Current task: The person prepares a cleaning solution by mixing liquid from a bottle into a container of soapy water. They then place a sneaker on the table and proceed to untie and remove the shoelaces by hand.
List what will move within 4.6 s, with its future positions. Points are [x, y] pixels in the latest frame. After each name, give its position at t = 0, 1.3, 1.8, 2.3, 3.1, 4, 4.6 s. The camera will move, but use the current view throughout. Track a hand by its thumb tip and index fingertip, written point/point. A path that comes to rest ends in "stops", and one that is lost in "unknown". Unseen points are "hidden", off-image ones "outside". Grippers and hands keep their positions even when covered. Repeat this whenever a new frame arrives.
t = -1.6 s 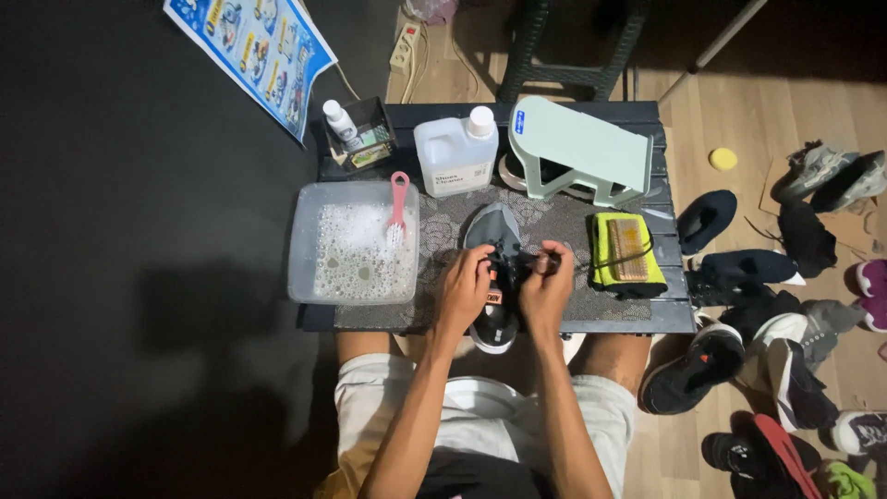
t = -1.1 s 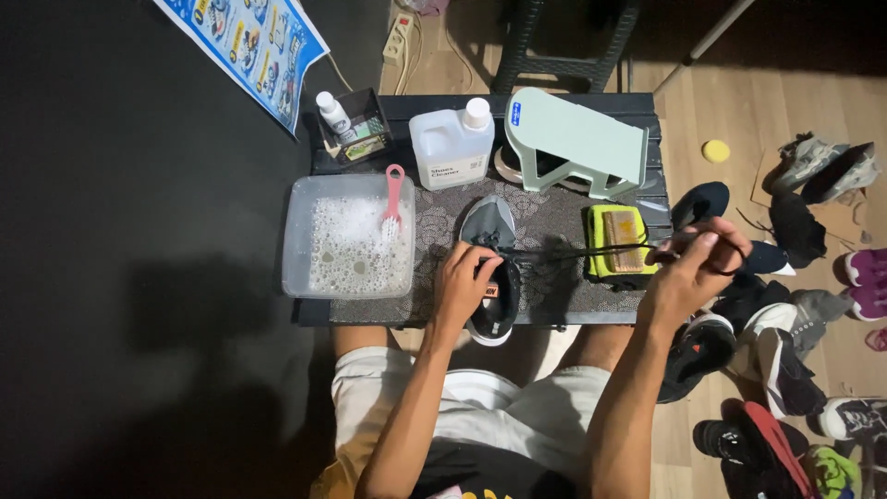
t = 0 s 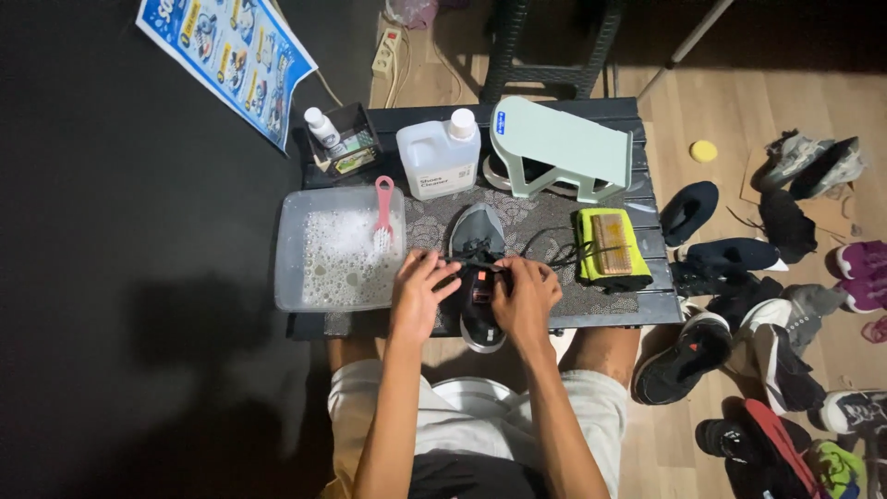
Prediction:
black shoelace: [485, 263] [475, 257] [531, 257] [531, 257] [497, 254] [496, 258] [522, 254]
left hand: [434, 253]/[431, 258] [476, 310]/[458, 323] [455, 272]/[461, 250] [453, 277]/[458, 257] [481, 257]/[480, 259] [481, 256]/[478, 255] [487, 239]/[482, 230]
right hand: [496, 281]/[497, 271] [499, 283]/[497, 256] [497, 280]/[501, 246] [491, 273]/[508, 265] [497, 274]/[505, 250] [505, 282]/[501, 253] [495, 291]/[486, 255]

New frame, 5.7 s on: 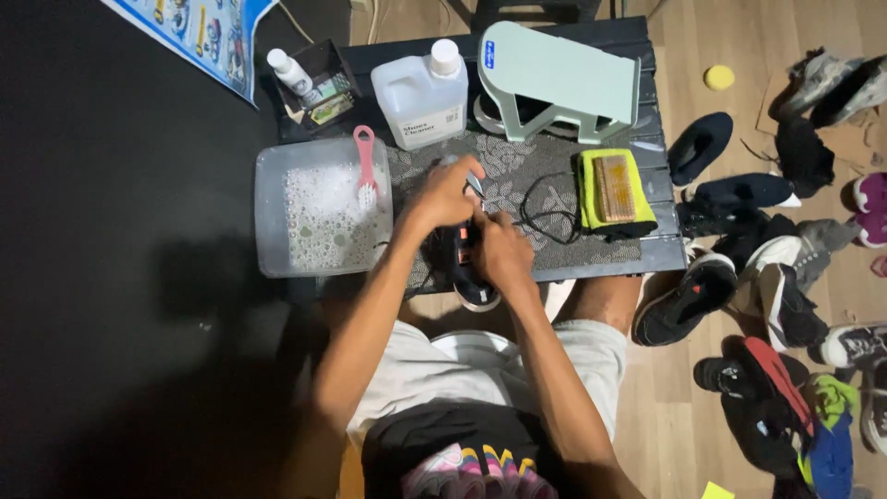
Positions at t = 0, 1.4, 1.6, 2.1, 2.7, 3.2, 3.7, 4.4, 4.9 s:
black shoelace: [524, 216] [492, 202] [529, 198] [500, 207] [522, 210] [533, 215] [508, 204] [506, 204] [530, 216]
left hand: [471, 203]/[480, 179] [442, 224]/[441, 213] [439, 223]/[440, 217] [439, 221]/[440, 219] [443, 221]/[441, 220] stops
right hand: [476, 246]/[474, 211] [503, 189]/[498, 187] [453, 209]/[459, 184] [505, 197]/[512, 201] [458, 215]/[460, 211] [461, 214]/[473, 173] [516, 199]/[514, 199] [511, 200]/[514, 204] [455, 222]/[458, 209]

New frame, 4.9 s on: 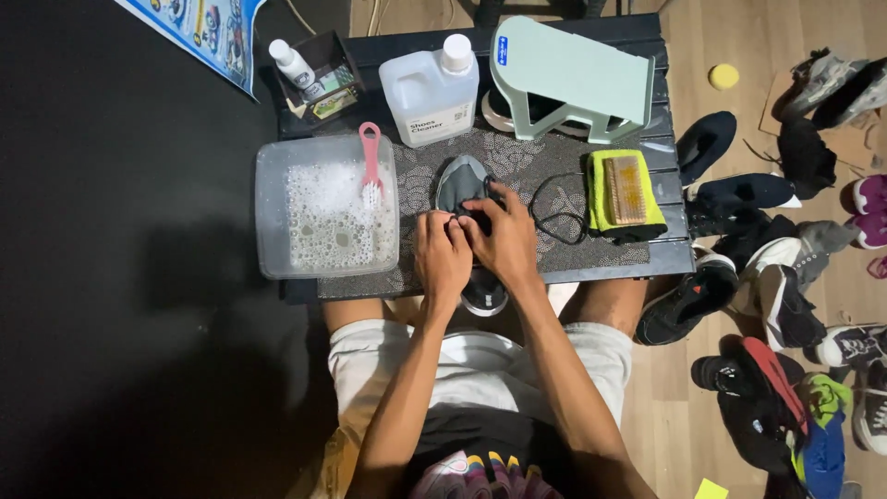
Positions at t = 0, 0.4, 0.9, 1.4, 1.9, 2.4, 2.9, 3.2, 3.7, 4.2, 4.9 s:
black shoelace: [543, 215] [517, 201] [544, 215] [534, 212] [534, 213] [541, 215] [524, 202] [552, 204] [549, 202] [557, 199] [557, 199]
left hand: [455, 223]/[455, 222] [445, 223]/[446, 219] [455, 223]/[456, 222] [456, 222]/[457, 221] [457, 223]/[457, 219] [464, 218]/[459, 216] [459, 229]/[472, 212] [470, 226]/[462, 221] [473, 224]/[462, 227] [466, 216]/[464, 215] [460, 224]/[469, 225]
right hand: [466, 219]/[468, 206] [517, 197]/[513, 201] [470, 216]/[477, 211] [474, 213]/[483, 216] [472, 217]/[480, 217] [479, 224]/[483, 225] [514, 215]/[522, 212] [564, 181]/[555, 188] [563, 174]/[625, 129] [471, 231]/[489, 192] [499, 225]/[486, 198]

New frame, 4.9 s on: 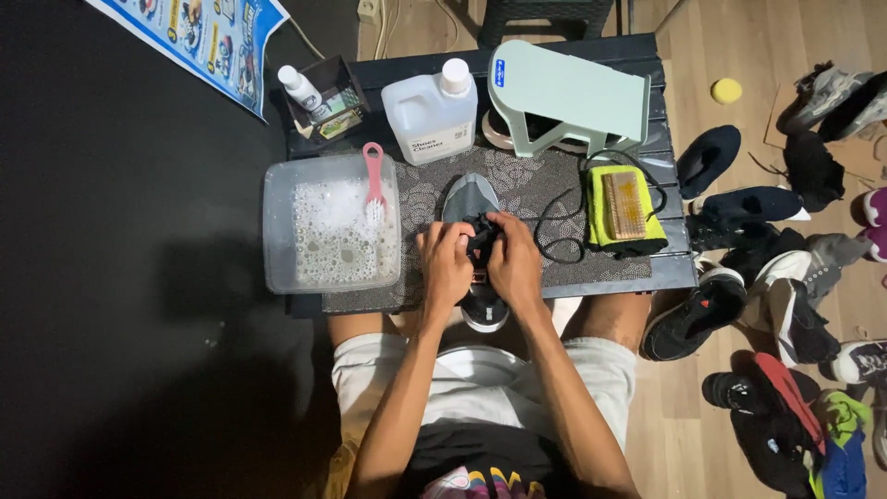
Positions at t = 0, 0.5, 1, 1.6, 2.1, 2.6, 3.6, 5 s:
left hand: [463, 239]/[472, 240] [488, 239]/[480, 230] [484, 235]/[469, 245] [443, 234]/[454, 223] [460, 235]/[468, 236] [489, 238]/[486, 228] [485, 232]/[482, 229] [487, 239]/[483, 201]
right hand: [501, 240]/[488, 213] [494, 239]/[489, 219] [503, 241]/[490, 222] [491, 239]/[490, 229] [494, 237]/[492, 228] [493, 237]/[494, 230] [492, 236]/[492, 228] [511, 221]/[503, 206]

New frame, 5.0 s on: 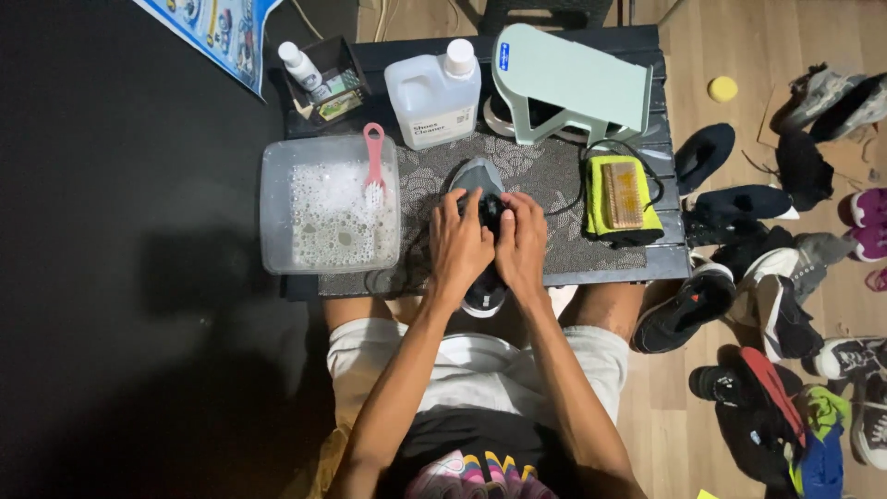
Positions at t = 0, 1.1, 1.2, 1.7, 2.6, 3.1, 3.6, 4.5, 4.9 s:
grey and black sneaker: [484, 233] [482, 237] [482, 238] [482, 239] [480, 239] [479, 237] [473, 234] [466, 233] [463, 235]
black shoelace: [565, 205] [596, 187] [612, 189] [574, 188] [660, 193] [678, 78] [542, 129] [565, 179] [561, 190]
left hand: [483, 230]/[480, 192] [464, 222]/[463, 205] [465, 224]/[466, 208] [464, 222]/[465, 207] [462, 229]/[459, 208] [461, 226]/[455, 213] [456, 220]/[443, 221] [436, 235]/[429, 208] [437, 236]/[431, 209]
right hand: [508, 212]/[500, 197] [807, 168]/[795, 164] [864, 184]/[841, 162] [501, 216]/[505, 207] [715, 147]/[690, 161] [729, 77]/[731, 93] [592, 37]/[614, 32] [614, 114]/[600, 64] [648, 125]/[623, 102]

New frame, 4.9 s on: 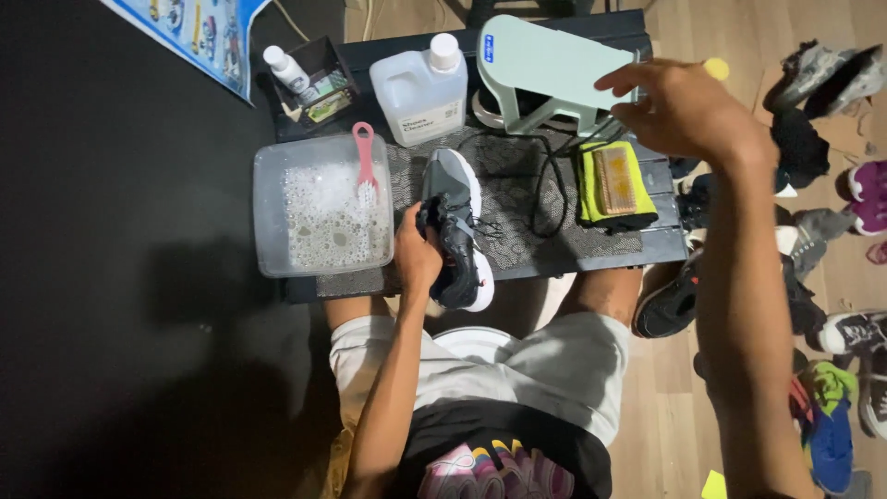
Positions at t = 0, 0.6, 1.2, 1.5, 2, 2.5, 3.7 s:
grey and black sneaker: [456, 229] [455, 228] [455, 226] [457, 228] [466, 220] [477, 179] [480, 186]
black shoelace: [549, 177] [544, 160] [512, 149] [520, 158] stops
left hand: [429, 231]/[423, 204] [429, 227]/[420, 203] [427, 224]/[422, 202] [430, 224]/[431, 204] [448, 236]/[458, 226] [408, 224]/[435, 205] [451, 222]/[479, 212]
right hand: [633, 111]/[607, 89] [587, 135]/[587, 133] [573, 155]/[564, 134] [514, 225]/[509, 209] [486, 276]/[488, 235] [470, 253]/[513, 195] [615, 190]/[626, 170]

